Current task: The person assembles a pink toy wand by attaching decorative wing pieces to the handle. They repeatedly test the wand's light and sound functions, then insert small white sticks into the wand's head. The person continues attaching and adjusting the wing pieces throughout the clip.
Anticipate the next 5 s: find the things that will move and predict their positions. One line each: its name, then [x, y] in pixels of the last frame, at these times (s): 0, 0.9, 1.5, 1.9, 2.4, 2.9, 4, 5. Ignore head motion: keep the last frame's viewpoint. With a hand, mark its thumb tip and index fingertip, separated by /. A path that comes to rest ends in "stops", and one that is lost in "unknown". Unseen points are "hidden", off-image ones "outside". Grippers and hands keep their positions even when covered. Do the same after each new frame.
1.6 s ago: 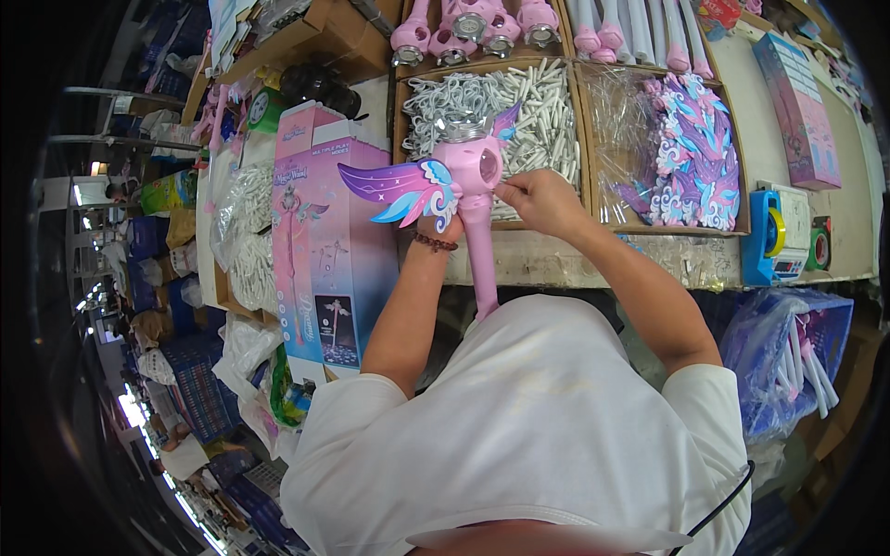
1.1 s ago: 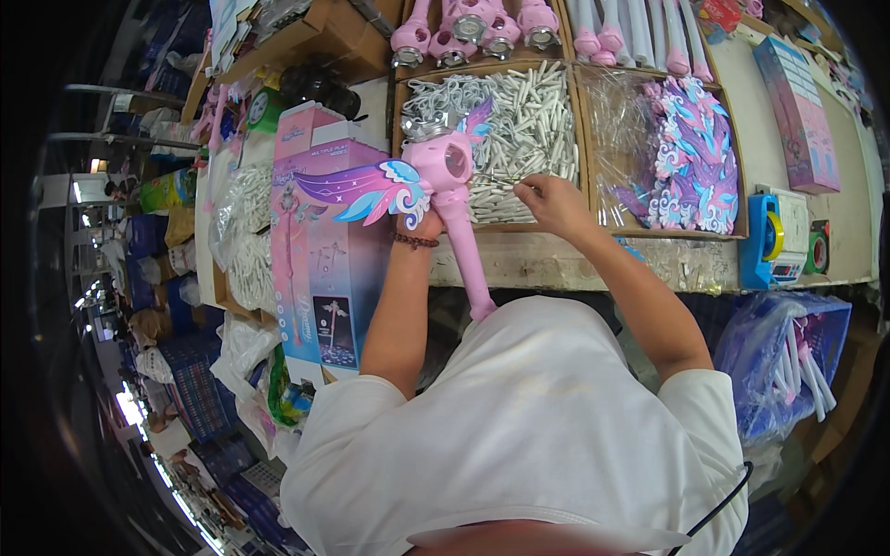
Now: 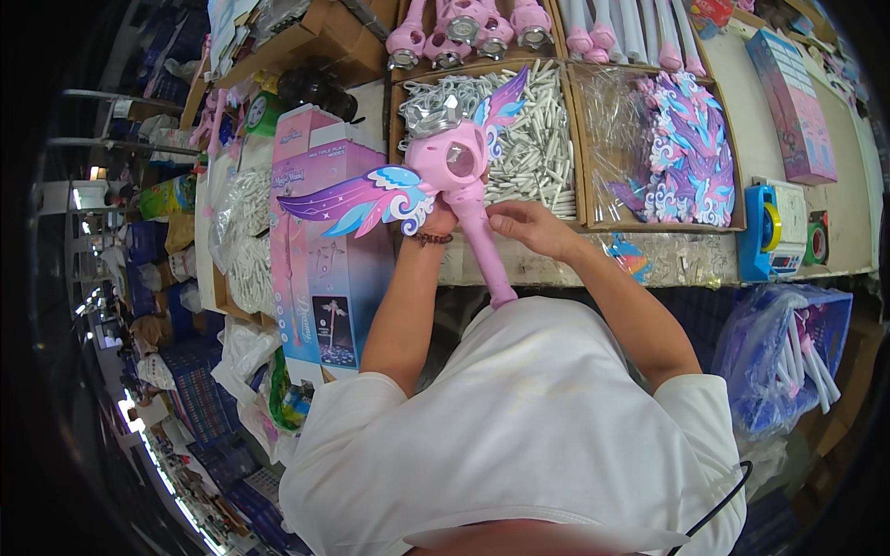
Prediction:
pink toy wand with silver crown: [463, 193] [499, 164] [512, 158] [536, 129] [556, 125] [558, 158] [544, 193] [535, 224]
purple and blue wing piece: [502, 106] [575, 78] [589, 81] [592, 85] [619, 76] [643, 94] [658, 186] [608, 159]
left hand: [422, 157]/[459, 143] [470, 175]/[519, 157] [544, 203]/[544, 171] [525, 185]/[543, 174] [525, 160]/[550, 156] [484, 104]/[516, 75] [511, 204]/[541, 149] [479, 220]/[529, 179]
right hand: [494, 220]/[490, 209] [504, 232]/[504, 208] [522, 219]/[525, 202] [559, 201]/[548, 188] [575, 196]/[567, 192] [577, 241]/[570, 228] [559, 260]/[545, 243] [609, 121]/[611, 129]

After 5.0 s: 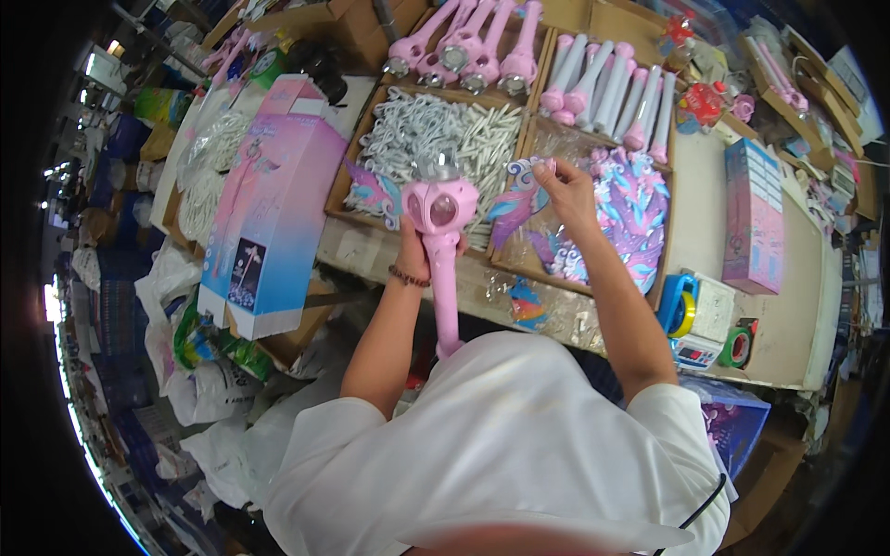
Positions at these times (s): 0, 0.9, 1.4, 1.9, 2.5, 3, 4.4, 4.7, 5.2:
pink toy wand with silver crown: [441, 239] [459, 220] [463, 222] [469, 222] [473, 225] [478, 232] [475, 228] [474, 231] [479, 235]
purple and blue wing piece: [517, 199] [532, 172] [548, 179] [551, 178] [562, 182] [560, 188] [559, 189] [556, 188] [561, 194]
left hand: [391, 218]/[452, 201] [423, 209]/[471, 201] [425, 205]/[478, 210] [444, 209]/[480, 206] [457, 222]/[481, 196] [473, 228]/[478, 203] [480, 220]/[479, 209] [482, 220]/[479, 213] [470, 227]/[481, 212]
right hand: [537, 169]/[538, 178] [491, 205]/[489, 208] [497, 202]/[492, 211] [504, 203]/[498, 209] [489, 215]/[480, 207] [484, 220]/[484, 206] [510, 206]/[506, 213] stops

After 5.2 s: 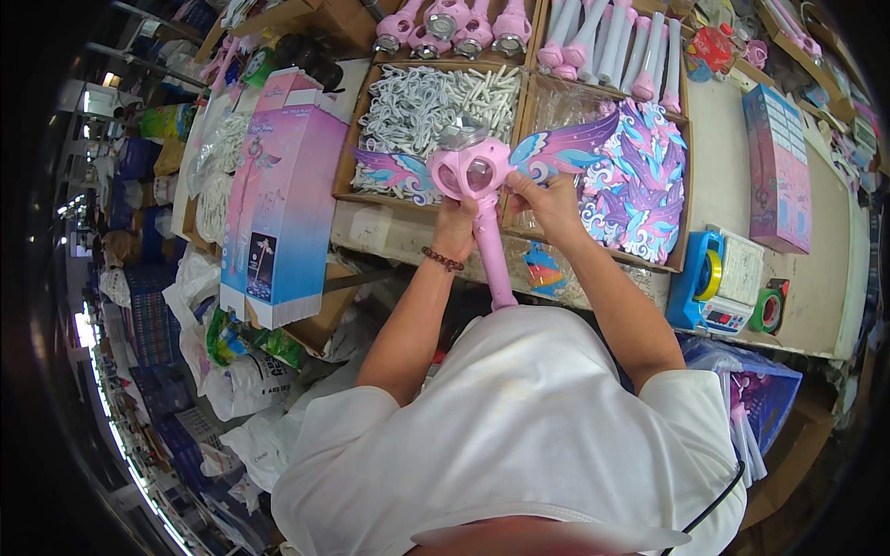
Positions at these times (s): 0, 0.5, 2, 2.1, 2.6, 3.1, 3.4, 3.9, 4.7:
pink toy wand with silver crown: [480, 202] [485, 164] [459, 105] [462, 106] [472, 110] [443, 118] [439, 126] [425, 156] [403, 157]
purple and blue wing piece: [559, 150] [556, 105] [466, 83] [471, 89] [482, 102] [483, 83] [477, 79] [449, 105] [409, 147]
left hand: [467, 194]/[482, 178] [468, 167]/[482, 159] [429, 184]/[444, 184] [431, 176]/[446, 175] [441, 172]/[455, 173] [408, 120]/[431, 115] [391, 88]/[423, 76] [375, 91]/[420, 73] [328, 108]/[389, 78]
right hand: [511, 175]/[508, 182] [480, 214]/[486, 204] [437, 149]/[460, 143] [439, 147]/[461, 141] [471, 141]/[470, 144] [448, 146]/[444, 153] [434, 158]/[438, 152] [422, 182]/[427, 175] [414, 180]/[408, 177]

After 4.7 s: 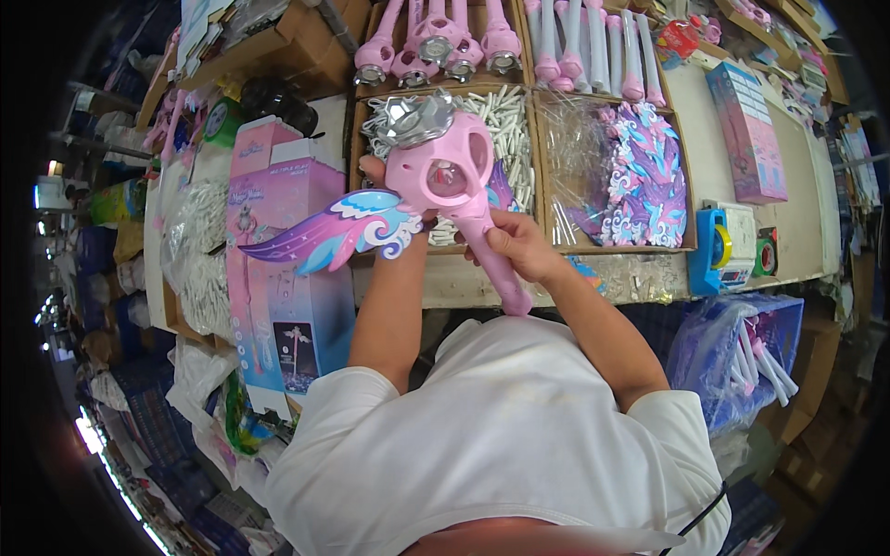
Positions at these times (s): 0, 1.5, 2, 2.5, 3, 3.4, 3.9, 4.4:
pink toy wand with silver crown: [463, 206] [440, 211] [396, 230] [396, 233] [409, 223] [396, 231] [390, 247] [382, 223]
left hand: [353, 159]/[424, 117] [385, 164]/[445, 134] [353, 201]/[392, 173] [349, 206]/[386, 181] [372, 193]/[402, 178] [357, 202]/[390, 181] [352, 213]/[384, 185] [340, 192]/[376, 163]
right hand: [486, 230]/[463, 225] [458, 235]/[442, 226] [554, 212]/[556, 203] [584, 266]/[589, 264] [578, 265]/[582, 261] [540, 234]/[544, 220] [512, 216]/[509, 204] [490, 217]/[488, 191]

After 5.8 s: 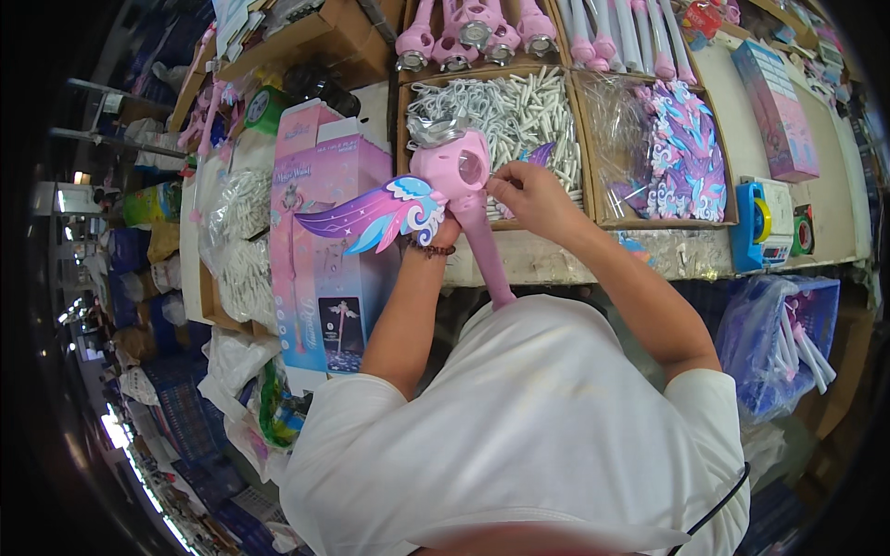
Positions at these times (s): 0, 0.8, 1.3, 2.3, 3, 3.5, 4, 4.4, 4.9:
pink toy wand with silver crown: [466, 200] [468, 201] [479, 204] [437, 193] [456, 198] [463, 201] [466, 204] [470, 203] [478, 201]
thin metal pin tool: [488, 183] [486, 187] [501, 191] [471, 180] [473, 182] [484, 186] [486, 183] [491, 183] [501, 181]
left hand: [424, 171]/[446, 156] [421, 176]/[440, 161] [442, 186]/[457, 163] [399, 158]/[438, 136] [401, 164]/[443, 148] [416, 169]/[448, 154] [420, 169]/[450, 154] [429, 171]/[453, 156] [444, 175]/[459, 159]
right hand: [493, 192]/[495, 189] [494, 195]/[499, 182] [503, 193]/[506, 197] [483, 188]/[486, 189] [491, 204]/[490, 191] [491, 194]/[500, 188] [497, 188]/[500, 187] [496, 190]/[505, 191] [504, 192]/[513, 191]

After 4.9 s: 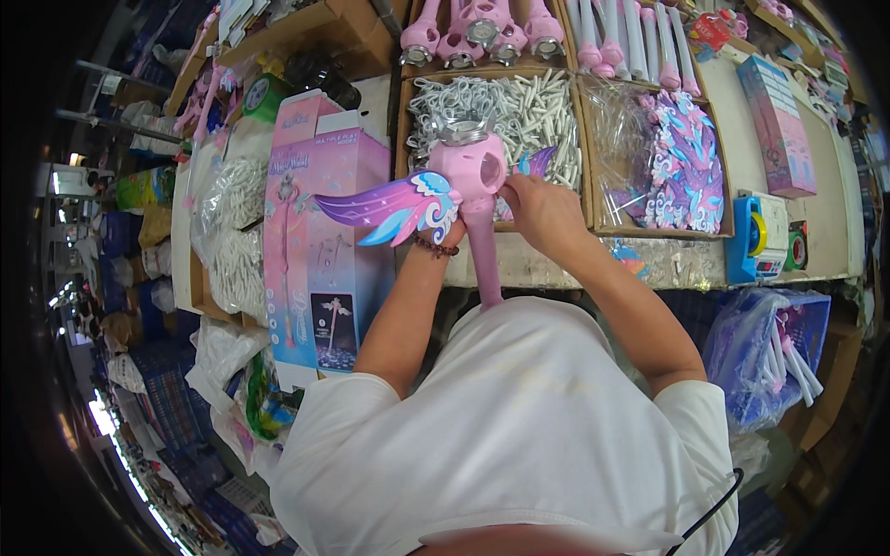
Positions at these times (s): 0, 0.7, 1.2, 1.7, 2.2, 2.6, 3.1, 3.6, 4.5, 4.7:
pink toy wand with silver crown: [477, 202] [472, 197] [473, 190] [454, 172] [460, 174] [472, 185] [482, 188] [482, 196] [445, 174] [450, 167]
thin metal pin tool: [502, 183] [496, 183] [501, 174] [486, 156] [495, 157] [505, 167] [513, 179] [514, 182] [535, 226] hidden
left hand: [444, 174]/[460, 158] [425, 163]/[457, 151] [422, 151]/[458, 141] [389, 133]/[449, 120] [389, 138]/[454, 121] [416, 143]/[460, 135] [452, 147]/[476, 139] [445, 152]/[474, 144] [397, 142]/[439, 130] [393, 137]/[444, 123]
right hand: [505, 195]/[514, 194] [502, 187]/[509, 193] [509, 180]/[514, 177] [504, 167]/[510, 165] [514, 173]/[517, 171] [519, 175]/[522, 177] [521, 189]/[533, 189] [520, 183]/[530, 192] [544, 232]/[549, 229] [542, 207]/[553, 188]

